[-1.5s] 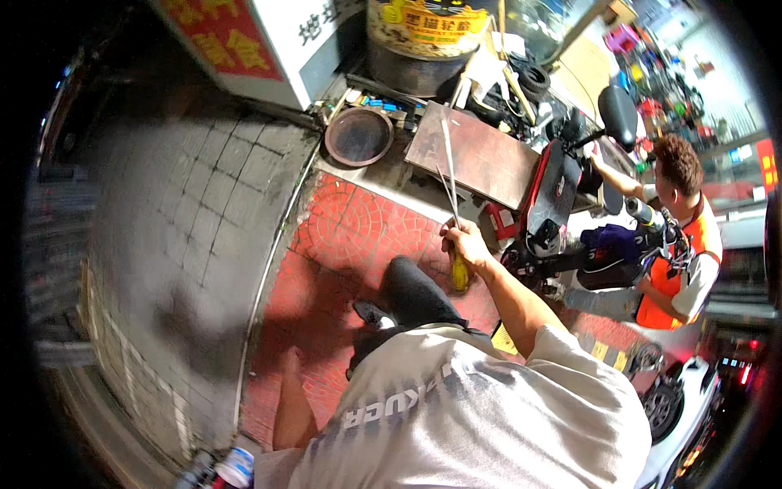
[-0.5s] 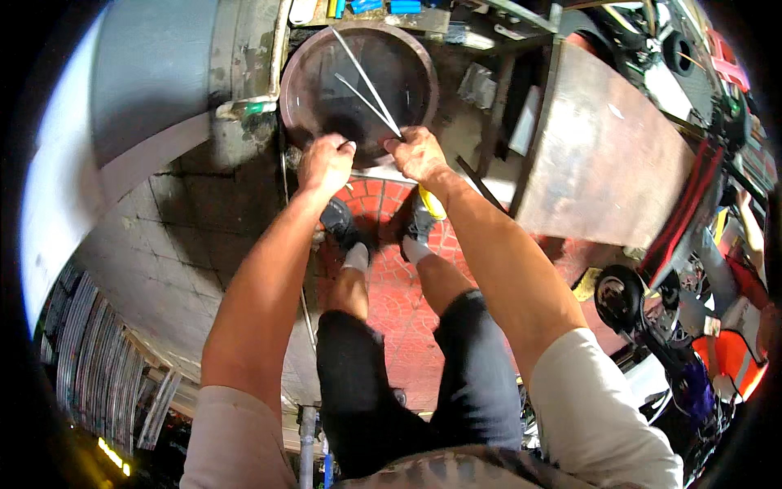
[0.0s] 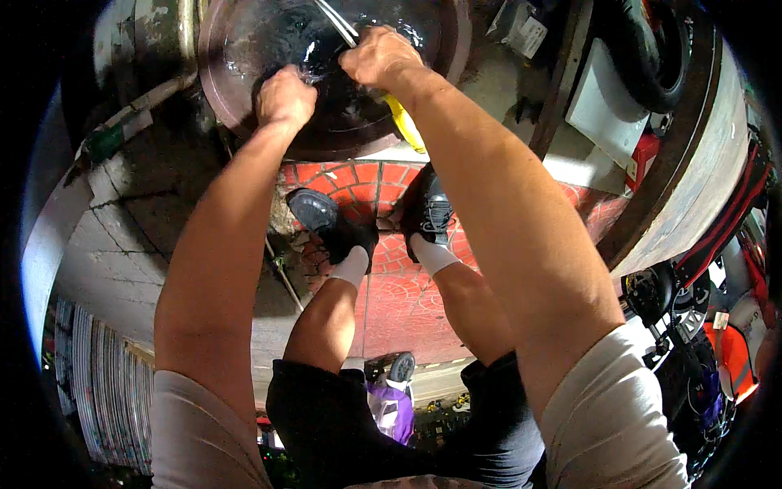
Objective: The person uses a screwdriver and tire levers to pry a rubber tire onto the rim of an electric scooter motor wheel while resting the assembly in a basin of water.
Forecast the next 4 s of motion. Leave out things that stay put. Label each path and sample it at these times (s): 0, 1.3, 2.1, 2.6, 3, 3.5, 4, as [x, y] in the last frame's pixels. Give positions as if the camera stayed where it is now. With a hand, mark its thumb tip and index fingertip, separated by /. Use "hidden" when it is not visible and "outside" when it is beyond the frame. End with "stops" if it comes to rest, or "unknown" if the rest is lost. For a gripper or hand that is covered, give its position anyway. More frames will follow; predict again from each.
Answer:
round brown plastic basin: [332, 61] [332, 61] [332, 61] [339, 45] [353, 101] [423, 301] [535, 421]
long yellow-handled screwdriver: [364, 61] [342, 62] [278, 84] [228, 118] [218, 144] [262, 323] [488, 485]
metal tire lever: [346, 31] [316, 31] [276, 51] [219, 79] [214, 95] [253, 277] [536, 467]
left hand: [300, 85]/[296, 81] [319, 74]/[307, 72] [282, 101]/[281, 107] [246, 93]/[239, 109] [236, 135]/[226, 140] [286, 331]/[277, 312] [498, 483]/[470, 475]
right hand: [350, 65]/[358, 62] [363, 58]/[369, 62] [415, 79]/[426, 62] [438, 11]/[455, 19] [468, 97]/[470, 111] [521, 281]/[515, 288] [559, 390]/[549, 388]

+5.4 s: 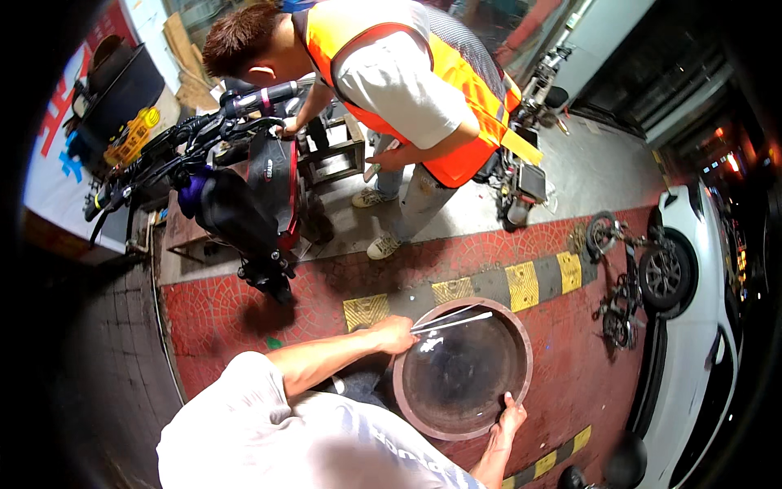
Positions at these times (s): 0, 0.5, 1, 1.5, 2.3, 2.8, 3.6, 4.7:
round brown plastic basin: [462, 368] [524, 284] [553, 208] [549, 148] [496, 93] [444, 70] [373, 74] [379, 125]
long yellow-handled screwdriver: [430, 328] [488, 258] [509, 195] [511, 140] [463, 101] [420, 92] [382, 105] [425, 149]
metal tire lever: [434, 320] [491, 247] [510, 185] [509, 130] [454, 93] [408, 84] [374, 109] [415, 161]
left hand: [416, 340]/[406, 336] [484, 266]/[467, 269] [512, 205]/[500, 211] [515, 145]/[504, 154] [471, 102]/[466, 114] [428, 89]/[427, 103] [389, 101]/[392, 112] [420, 144]/[420, 150]
right hand: [507, 395]/[508, 391] [564, 304]/[563, 302] [585, 215]/[583, 215] [578, 151]/[578, 153] [518, 88]/[518, 90] [456, 56]/[456, 58] [368, 54]/[370, 55] [355, 107]/[355, 107]

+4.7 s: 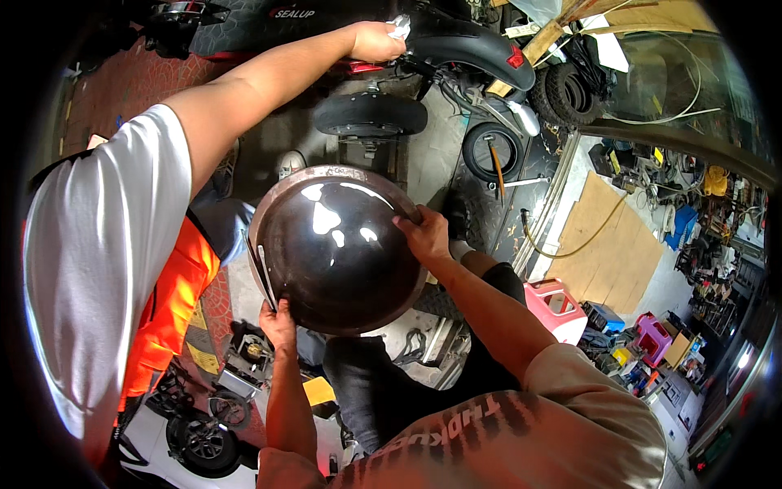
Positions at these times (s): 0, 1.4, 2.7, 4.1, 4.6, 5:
round brown plastic basin: [338, 249] [310, 211] [303, 203] [315, 188] [327, 174] [343, 155]
long yellow-handled screwdriver: [271, 300] [223, 251] [225, 253] [232, 239] [239, 219] [247, 196]
metal tire lever: [259, 275] [203, 233] [200, 242] [202, 232] [212, 209] [219, 181]
scooter motor wheel with black tire: [369, 117] [369, 117] [365, 115] [392, 89] [394, 93] [388, 103]
left hand: [284, 296]/[281, 291] [244, 248]/[240, 240] [245, 244]/[241, 235] [250, 226]/[247, 228] [260, 207]/[256, 208] [269, 187]/[265, 189]
right hand: [397, 219]/[408, 220] [367, 192]/[366, 190] [364, 112]/[384, 71] [419, 60]/[431, 47] [431, 63]/[433, 58] [422, 76]/[427, 64]

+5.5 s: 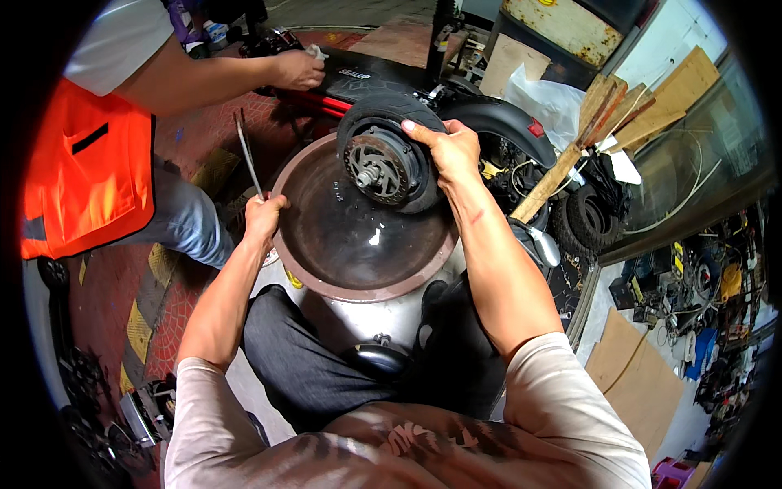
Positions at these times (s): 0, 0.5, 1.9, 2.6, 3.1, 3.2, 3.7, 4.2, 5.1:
long yellow-handled screwdriver: [262, 196] [275, 187] [376, 122] [404, 125] [519, 136] [529, 149] [432, 158] [488, 195] [509, 248]
metal tire lever: [249, 159] [274, 153] [229, 179] [317, 191] [411, 191] [435, 191] [358, 254] [420, 261] [435, 276]
scooter motor wheel with black tire: [391, 153] [389, 166] [390, 172] stops
left hand: [285, 201]/[281, 201] [284, 179]/[284, 195] [313, 178]/[344, 185] [307, 263]/[299, 273] [374, 279]/[365, 282] [392, 296]/[383, 301] [385, 361]/[398, 371] [362, 383]/[360, 387] [292, 222]/[300, 236]
right hand: [406, 125]/[423, 126] [391, 151]/[424, 138] [336, 226]/[337, 234] [300, 247]/[294, 242] [401, 206]/[395, 195] [426, 196]/[421, 187] [347, 273]/[347, 266] [393, 262]/[397, 269] [398, 280]/[395, 294]

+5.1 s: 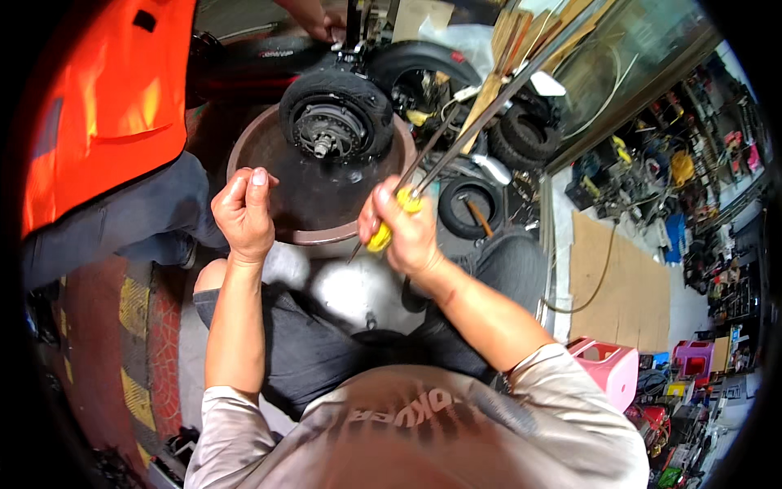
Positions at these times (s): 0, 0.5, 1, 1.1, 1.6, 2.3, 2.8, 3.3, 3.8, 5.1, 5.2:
long yellow-handled screwdriver: [464, 141] [422, 272] [477, 252] [495, 232] [548, 170] [421, 215] hidden hidden hidden hidden hidden
metal tire lever: [409, 175] [398, 311] [434, 319] [464, 303] [539, 204] [543, 212] [546, 217] [385, 124] [374, 99] [366, 118] [365, 114]
scooter motor wheel with black tire: [336, 119] [336, 119] [336, 119] [336, 119] [340, 115] [341, 119] [340, 122] [346, 124] [350, 125] [350, 138] [353, 136]
left hand: [259, 170]/[267, 187] [269, 177]/[279, 199] [305, 112]/[304, 122] [313, 106]/[311, 112] [307, 104]/[305, 91] [312, 76]/[304, 70] [321, 64]/[312, 79] [338, 63]/[325, 79] [342, 59]/[327, 80] [279, 103]/[314, 104] [283, 104]/[315, 103]
right hand: [376, 189]/[377, 208] [366, 324]/[366, 334] [418, 314]/[420, 303] [444, 299]/[446, 272] [526, 210]/[532, 207] [463, 335]/[469, 337] [540, 219]/[540, 204] [407, 149]/[402, 131] [389, 104]/[384, 103] [378, 127]/[372, 124] [381, 120]/[374, 121]

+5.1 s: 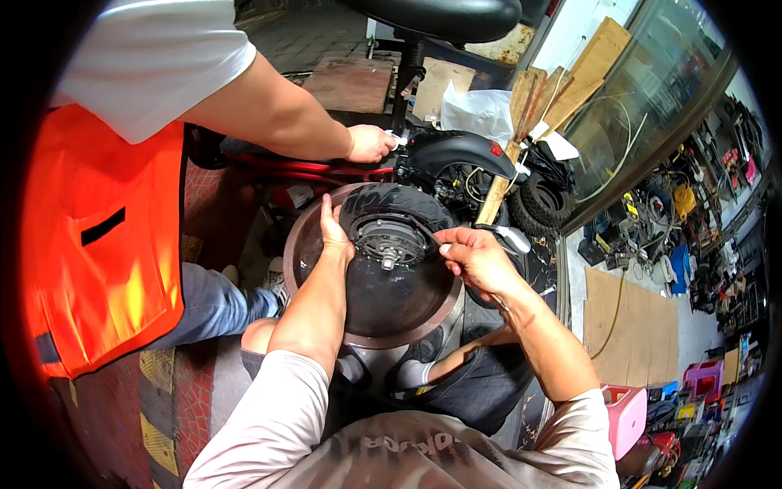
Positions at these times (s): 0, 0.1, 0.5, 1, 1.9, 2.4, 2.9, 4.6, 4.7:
metal tire lever: [428, 236] [427, 233] [431, 234] [436, 236] [446, 240] [414, 263] [420, 260] [389, 265] [388, 266]
scooter motor wheel with black tire: [393, 229] [395, 227] [406, 224] [417, 216] [404, 220] [403, 226] [403, 224] [397, 220] [396, 219]
left hand: [325, 193]/[359, 195] [328, 194]/[359, 193] [335, 196]/[356, 203] [347, 192]/[359, 204] [334, 199]/[344, 213] [339, 200]/[348, 209] [340, 197]/[351, 201] [330, 209]/[347, 223] [330, 209]/[345, 224]
right hand: [441, 248]/[432, 240] [445, 243]/[435, 238] [440, 246]/[432, 235] [456, 236]/[449, 220] [441, 237]/[442, 241] [408, 282]/[411, 262] [413, 275]/[410, 265] [378, 279]/[393, 252] [378, 279]/[392, 252]

